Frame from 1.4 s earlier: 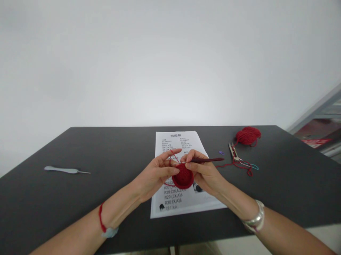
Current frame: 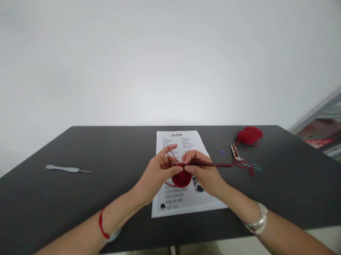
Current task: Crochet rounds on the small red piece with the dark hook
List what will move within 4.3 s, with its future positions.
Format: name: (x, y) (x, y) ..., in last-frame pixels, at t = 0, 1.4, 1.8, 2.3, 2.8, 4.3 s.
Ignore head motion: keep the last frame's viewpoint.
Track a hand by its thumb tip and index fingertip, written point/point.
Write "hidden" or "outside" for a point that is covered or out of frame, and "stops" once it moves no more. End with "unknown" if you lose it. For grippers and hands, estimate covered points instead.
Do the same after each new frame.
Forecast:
small red crochet piece: (182, 176) (170, 171) (166, 176) (163, 177) (175, 175) (179, 174)
left hand: (184, 167)/(177, 146) (174, 162)/(175, 143) (171, 166)/(177, 147) (169, 167)/(178, 149) (181, 167)/(177, 142) (182, 166)/(178, 146)
right hand: (185, 167)/(188, 165) (188, 162)/(192, 162) (188, 165)/(193, 163) (189, 165)/(194, 164) (189, 159)/(192, 161) (183, 167)/(187, 162)

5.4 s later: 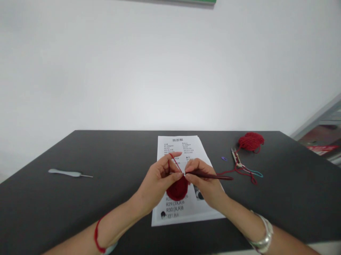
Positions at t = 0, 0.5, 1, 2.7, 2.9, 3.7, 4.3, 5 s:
small red crochet piece: (177, 188) (157, 221) (171, 215) hidden hidden hidden hidden (168, 209)
dark-handled crochet hook: (207, 176) (190, 216) (169, 206) hidden (166, 206) (167, 206) (166, 205) (169, 201)
left hand: (186, 172)/(182, 154) (172, 203)/(175, 182) (179, 214)/(178, 203) unknown
right hand: (185, 176)/(190, 174) (180, 176)/(173, 171) (171, 186)/(168, 171) (171, 185)/(165, 172) (171, 185)/(166, 171) (172, 186)/(169, 172) (170, 186)/(168, 173) (176, 180)/(171, 173)

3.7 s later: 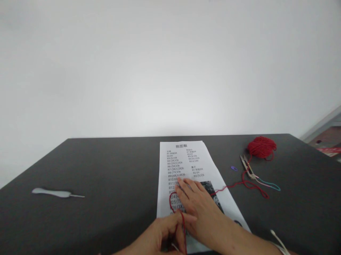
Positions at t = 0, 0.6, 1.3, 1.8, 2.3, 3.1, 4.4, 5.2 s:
small red crochet piece: hidden hidden outside outside (179, 239) (178, 217) (176, 218) (177, 214)
dark-handled crochet hook: (176, 248) (174, 245) (178, 242) (225, 254) (217, 242) (212, 209) (216, 201) (215, 241)
left hand: outside/(186, 253) outside/(194, 237) outside/(187, 244) (191, 233)/(188, 191) (191, 222)/(185, 183) (180, 205)/(174, 177) (178, 206)/(172, 176) (181, 202)/(172, 178)
right hand: (179, 209)/(174, 189) (176, 209)/(173, 190) (183, 202)/(176, 192) (200, 246)/(193, 244) (191, 223)/(193, 232) (192, 206)/(196, 208) (195, 200)/(203, 201) (193, 214)/(193, 228)

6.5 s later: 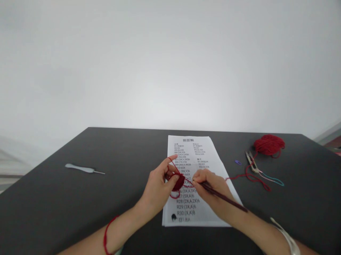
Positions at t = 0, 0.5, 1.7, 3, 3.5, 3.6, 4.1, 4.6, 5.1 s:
small red crochet piece: (178, 182) (183, 184) (175, 190) (182, 187) (183, 184) (183, 189) (182, 187) (180, 182) (180, 181)
dark-handled crochet hook: (214, 193) (211, 180) (219, 180) (218, 197) (210, 205) (205, 206) (202, 212) (217, 190) (217, 188)
left hand: (178, 175)/(179, 158) (186, 177)/(182, 160) (181, 182)/(185, 165) (185, 177)/(181, 160) (186, 176)/(179, 162) (188, 179)/(181, 163) (188, 179)/(185, 164) (182, 173)/(178, 158) (180, 175)/(184, 173)
right hand: (193, 184)/(197, 188) (192, 176)/(197, 179) (200, 182)/(205, 182) (195, 183)/(199, 189) (191, 188)/(192, 195) (189, 189)/(190, 198) (189, 187)/(185, 194) (195, 178)/(198, 183) (196, 180)/(200, 187)

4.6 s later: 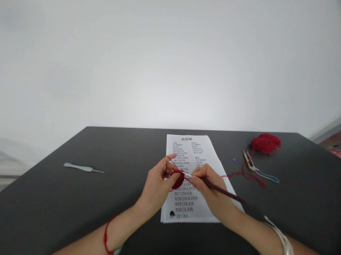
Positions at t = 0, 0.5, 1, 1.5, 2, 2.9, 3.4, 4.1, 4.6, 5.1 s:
small red crochet piece: (178, 181) (178, 179) (181, 185) (181, 189) (173, 189) (180, 185) (180, 185) (181, 186) (180, 186) (177, 181)
dark-handled crochet hook: (214, 188) (214, 186) (208, 180) (213, 198) (218, 183) (216, 180) (214, 196) (205, 201) (201, 207) (214, 181)
left hand: (181, 172)/(177, 157) (178, 174)/(182, 172) (186, 178)/(183, 161) (185, 181)/(185, 162) (180, 181)/(183, 164) (184, 177)/(181, 162) (184, 176)/(181, 162) (187, 178)/(183, 163) (186, 176)/(182, 158) (177, 174)/(177, 178)
right hand: (193, 176)/(196, 181) (194, 179)/(198, 185) (190, 178)/(196, 180) (192, 186)/(194, 190) (196, 182)/(201, 182) (196, 176)/(201, 179) (192, 183)/(195, 187) (187, 185)/(187, 188) (187, 187)/(185, 196) (192, 174)/(197, 180)

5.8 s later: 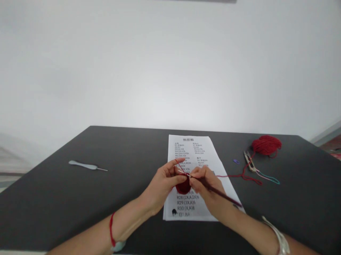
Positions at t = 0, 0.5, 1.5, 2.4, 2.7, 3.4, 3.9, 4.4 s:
small red crochet piece: (184, 185) (182, 185) (172, 188) (184, 184) (182, 184) (182, 180) (184, 184) (181, 179)
dark-handled crochet hook: (212, 189) (212, 188) (221, 189) (215, 176) (220, 182) (216, 197) (208, 202) (215, 192)
left hand: (189, 178)/(186, 160) (186, 176)/(186, 161) (180, 183)/(188, 170) (187, 178)/(187, 165) (186, 175)/(186, 164) (185, 173)/(184, 162) (189, 178)/(188, 163) (183, 173)/(185, 159)
right hand: (191, 180)/(194, 182) (193, 180)/(196, 182) (197, 186)/(202, 189) (198, 174)/(202, 175) (198, 177)/(202, 179) (195, 181)/(197, 187) (190, 186)/(188, 193) (194, 179)/(196, 182)

